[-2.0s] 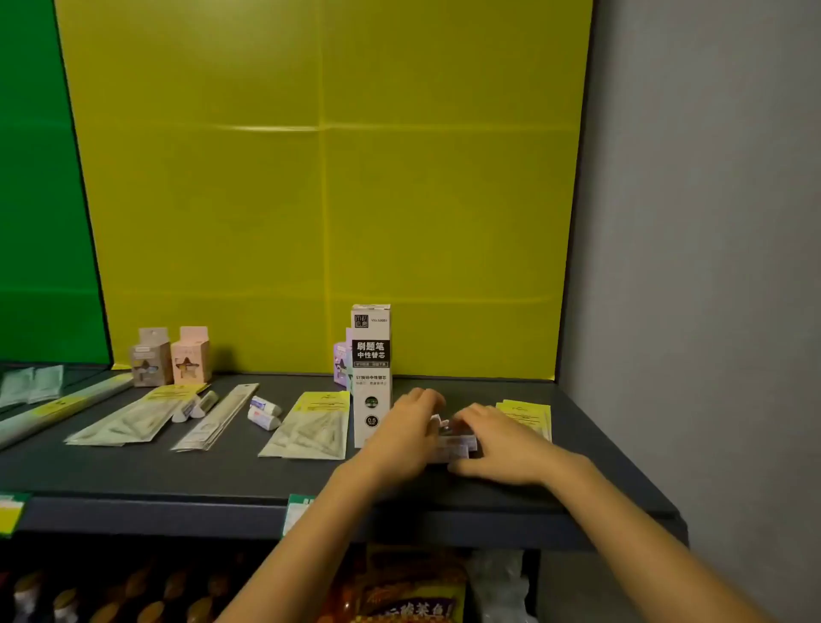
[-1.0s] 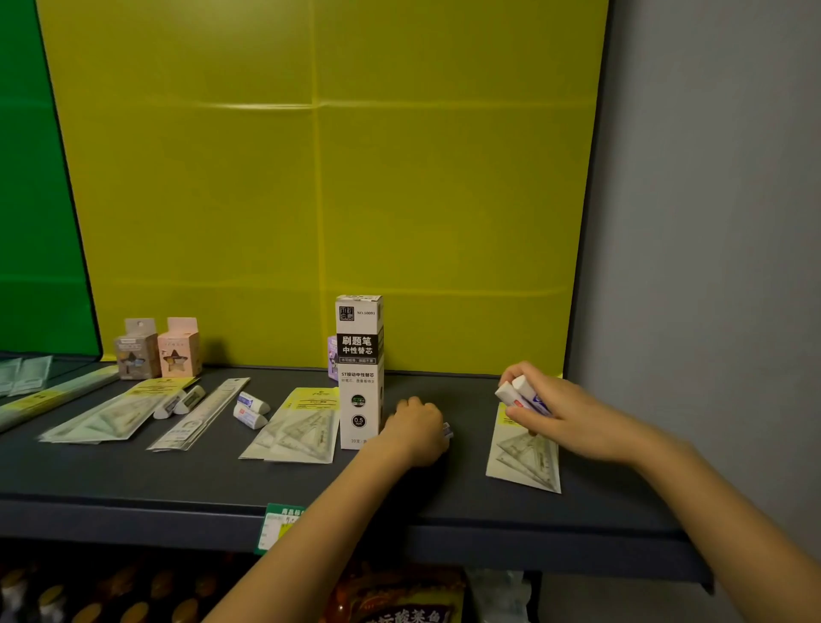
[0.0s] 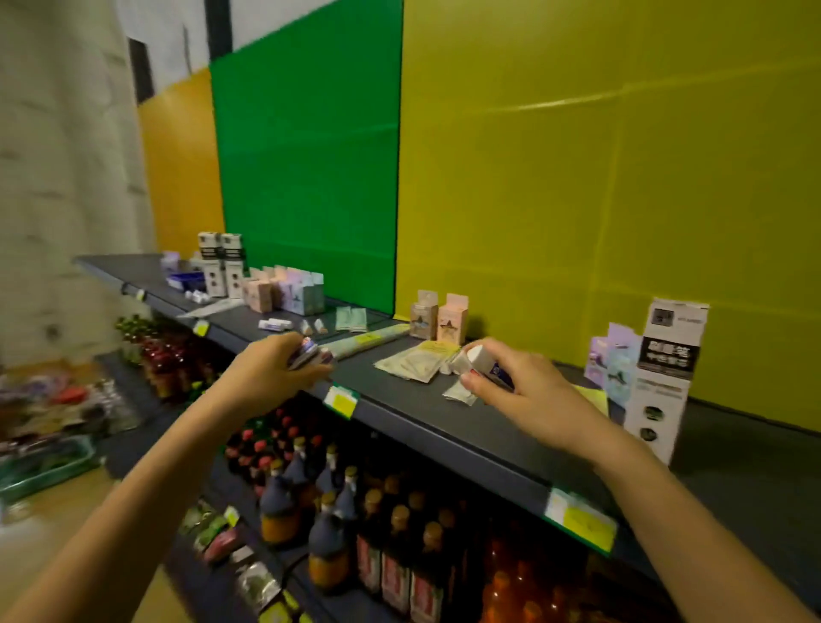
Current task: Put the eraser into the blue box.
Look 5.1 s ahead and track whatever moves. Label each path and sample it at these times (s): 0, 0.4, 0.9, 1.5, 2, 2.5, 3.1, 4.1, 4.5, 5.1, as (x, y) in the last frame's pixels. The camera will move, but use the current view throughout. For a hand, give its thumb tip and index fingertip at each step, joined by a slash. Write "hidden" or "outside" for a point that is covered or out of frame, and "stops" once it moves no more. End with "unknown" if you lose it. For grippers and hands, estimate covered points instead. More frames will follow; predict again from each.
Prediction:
pair of white erasers in blue-printed sleeves: (307, 353) (97, 362) (31, 341) (64, 282) (100, 262) (160, 257) (203, 261) (216, 270) stops
pair of white erasers in blue-printed sleeves: (480, 365) (263, 351) (155, 318) (159, 276) (169, 268) (183, 266) (203, 263) (223, 274) stops
left hand: (330, 362)/(298, 370) (120, 371)/(84, 376) (53, 342)/(27, 347) (80, 283)/(63, 290) (105, 264)/(99, 268) (161, 261)/(163, 260) (200, 268)/(204, 265) (213, 274)/(216, 272) (213, 270)/(212, 273) (212, 269)/(207, 270)
right hand: (457, 370)/(461, 366) (247, 357)/(262, 362) (144, 322)/(153, 327) (149, 275)/(157, 278) (159, 266)/(171, 265) (178, 264)/(186, 264) (199, 261)/(206, 262) (217, 274)/(225, 273) stops

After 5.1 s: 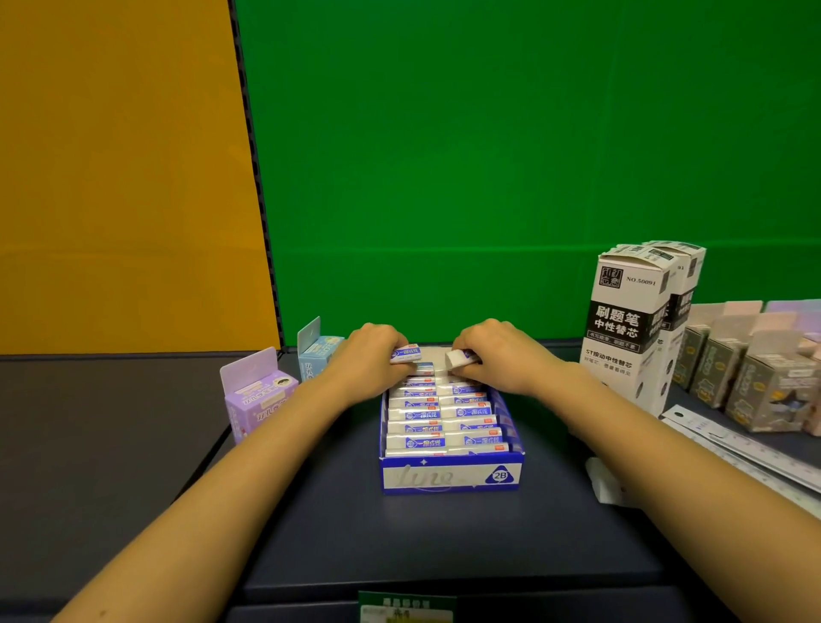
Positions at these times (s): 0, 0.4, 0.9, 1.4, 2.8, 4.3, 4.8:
pair of white erasers in blue-printed sleeves: (409, 358) (406, 339) (407, 355) (414, 370) hidden (418, 373) (418, 373)
pair of white erasers in blue-printed sleeves: (459, 360) (452, 344) (453, 374) (450, 371) hidden (459, 370) (459, 370)
pair of white erasers in blue-printed sleeves: (605, 483) (605, 483) (605, 483) (605, 483) (605, 483) (567, 418) (402, 350)
pair of white erasers in blue-printed sleeves: (706, 488) (706, 488) (706, 488) (706, 488) (706, 488) (661, 434) (511, 370)
left hand: (417, 361)/(400, 371) (412, 333)/(397, 342) (405, 348)/(401, 346) (420, 364)/(414, 355) (515, 366)/(496, 377) (593, 433)/(564, 438) (419, 352)/(400, 361)
right hand: (451, 363)/(463, 364) (449, 346)/(452, 352) (453, 372)/(441, 360) (459, 370)/(448, 369) (616, 392)/(579, 388) (644, 451)/(627, 435) (485, 380)/(481, 370)

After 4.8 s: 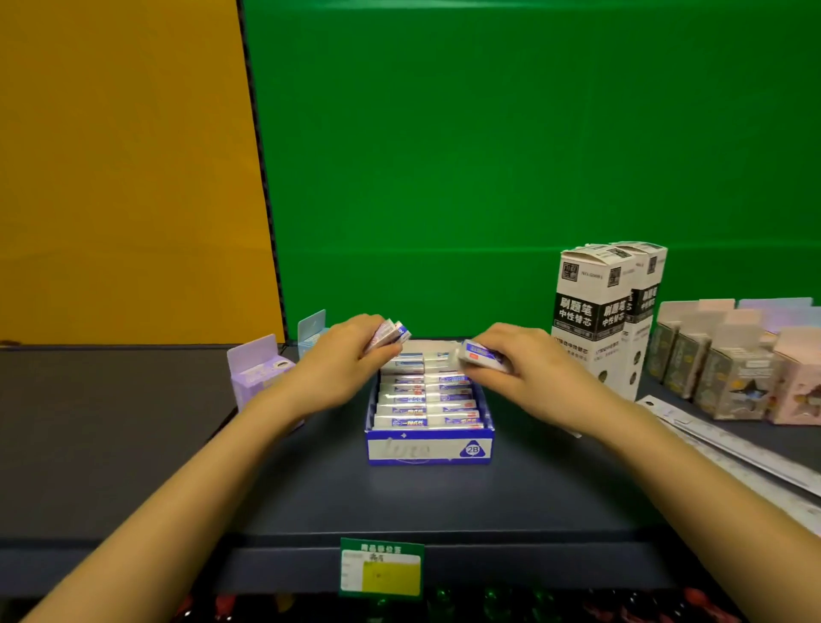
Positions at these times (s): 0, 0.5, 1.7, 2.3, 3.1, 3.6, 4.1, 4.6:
pair of white erasers in blue-printed sleeves: (389, 338) (388, 341) (398, 361) (397, 368) (394, 353) (399, 359) (410, 383) (411, 383)
pair of white erasers in blue-printed sleeves: (484, 356) (441, 367) (459, 345) (461, 348) (441, 368) (438, 376) stops
left hand: (403, 340)/(386, 348) (394, 343)/(384, 346) (410, 363)/(405, 357) (408, 375)/(399, 371) (394, 351)/(397, 349) (400, 356)/(402, 341) (412, 380)/(411, 367) (410, 373)/(399, 386)
right hand: (459, 364)/(458, 356) (431, 366)/(434, 358) (446, 346)/(454, 355) (447, 348)/(455, 358) (439, 373)/(427, 357) (452, 380)/(438, 377) (449, 375)/(437, 374) (459, 372)/(438, 374)

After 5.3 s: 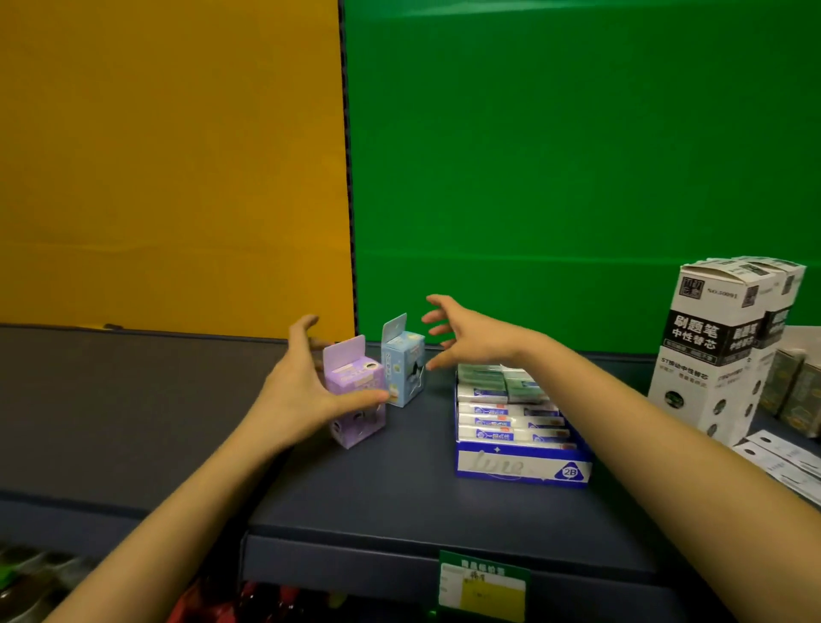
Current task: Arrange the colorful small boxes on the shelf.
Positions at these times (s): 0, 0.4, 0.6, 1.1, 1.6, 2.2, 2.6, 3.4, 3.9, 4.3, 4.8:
small purple box with star window: (355, 394) (335, 386) (327, 349) (587, 345) outside outside outside outside outside stops
small light blue box with star window: (403, 362) (386, 364) (388, 322) outside hidden outside outside outside outside outside outside
left hand: (394, 395)/(324, 308) (354, 408)/(348, 364) (345, 373)/(341, 325) (582, 380)/(590, 315) outside outside outside outside outside outside outside
right hand: (427, 369)/(428, 301) (397, 379)/(388, 348) (394, 336)/(395, 298) (752, 359)/(744, 304) outside outside outside outside outside outside outside

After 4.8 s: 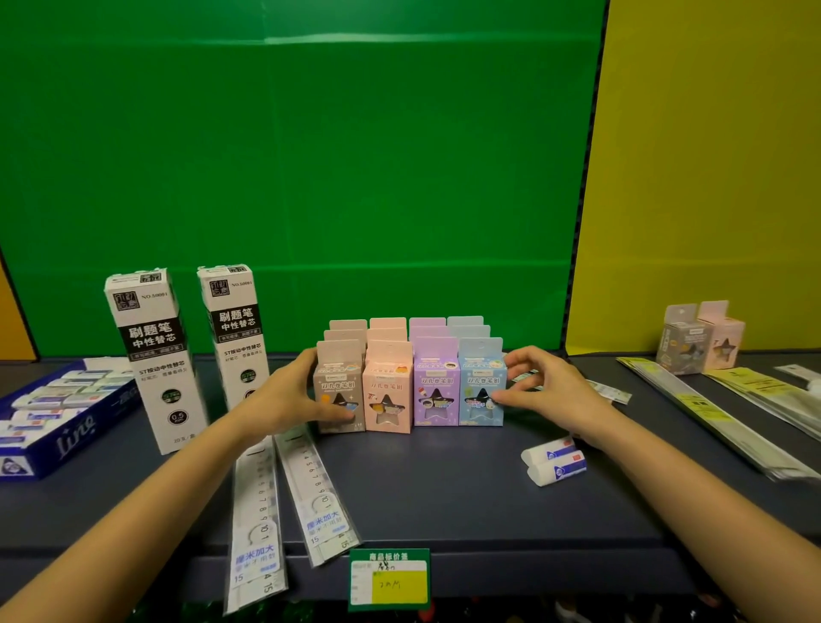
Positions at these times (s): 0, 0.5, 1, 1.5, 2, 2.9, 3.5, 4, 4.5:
pair of white erasers in blue-printed sleeves: (554, 462) (554, 462) (554, 462) (564, 463) (723, 435) (712, 440) (477, 411) (137, 455) outside
pair of white erasers in blue-printed sleeves: (598, 426) (598, 426) (598, 426) (598, 426) (611, 428) (584, 406) (217, 388) outside outside
left hand: (354, 417)/(344, 351) (378, 420)/(357, 365) (368, 368)/(344, 308) (534, 413)/(523, 396) (627, 443)/(606, 408) (615, 422)/(586, 406) (239, 399)/(240, 404) outside outside
right hand: (487, 393)/(497, 360) (464, 393)/(468, 351) (548, 433)/(514, 392) (559, 482)/(557, 451) (695, 440)/(697, 430) (691, 424)/(683, 432) (456, 409)/(464, 428) (73, 466)/(113, 475) outside

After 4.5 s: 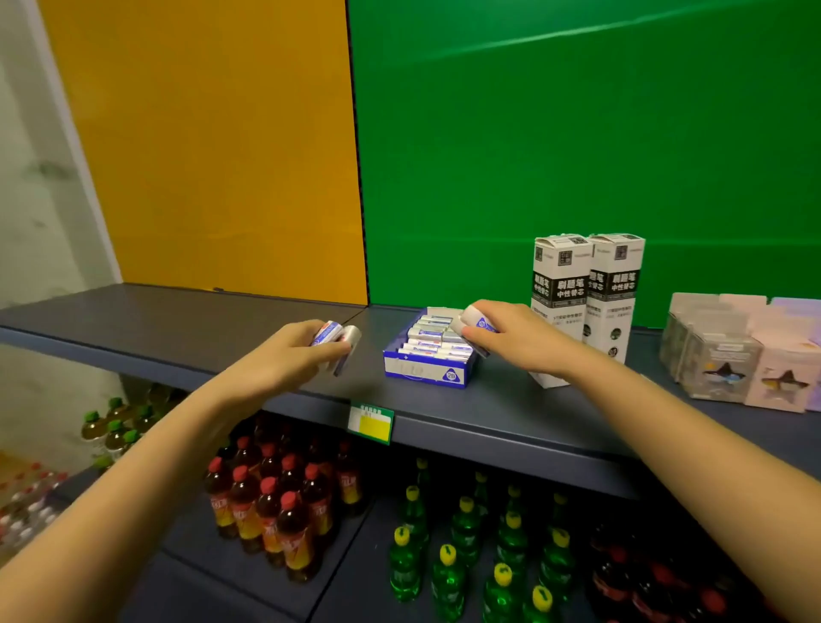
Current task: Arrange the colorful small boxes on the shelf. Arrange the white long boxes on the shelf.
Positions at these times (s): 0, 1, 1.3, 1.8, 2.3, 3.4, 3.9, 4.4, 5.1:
pair of white erasers in blue-printed sleeves: (473, 324) (455, 327) (453, 336) (456, 338) (457, 338) (446, 344) (445, 345) (446, 343) hidden
pair of white erasers in blue-printed sleeves: (336, 342) (410, 312) (415, 323) (416, 328) (412, 329) (411, 335) (412, 337) (409, 335) hidden
left hand: (352, 340)/(347, 351) (422, 331)/(416, 321) (425, 340)/(418, 334) (430, 340)/(426, 335) (426, 340)/(416, 338) (415, 333)/(425, 329) (417, 337)/(418, 343) (417, 332)/(418, 342) (550, 321)/(524, 282)
right hand: (453, 324)/(469, 332) (443, 332)/(446, 326) (443, 339)/(449, 329) (447, 337)/(451, 327) (447, 337)/(454, 328) (442, 341)/(443, 332) (448, 344)/(446, 338) (458, 342)/(446, 338) (611, 319)/(635, 279)

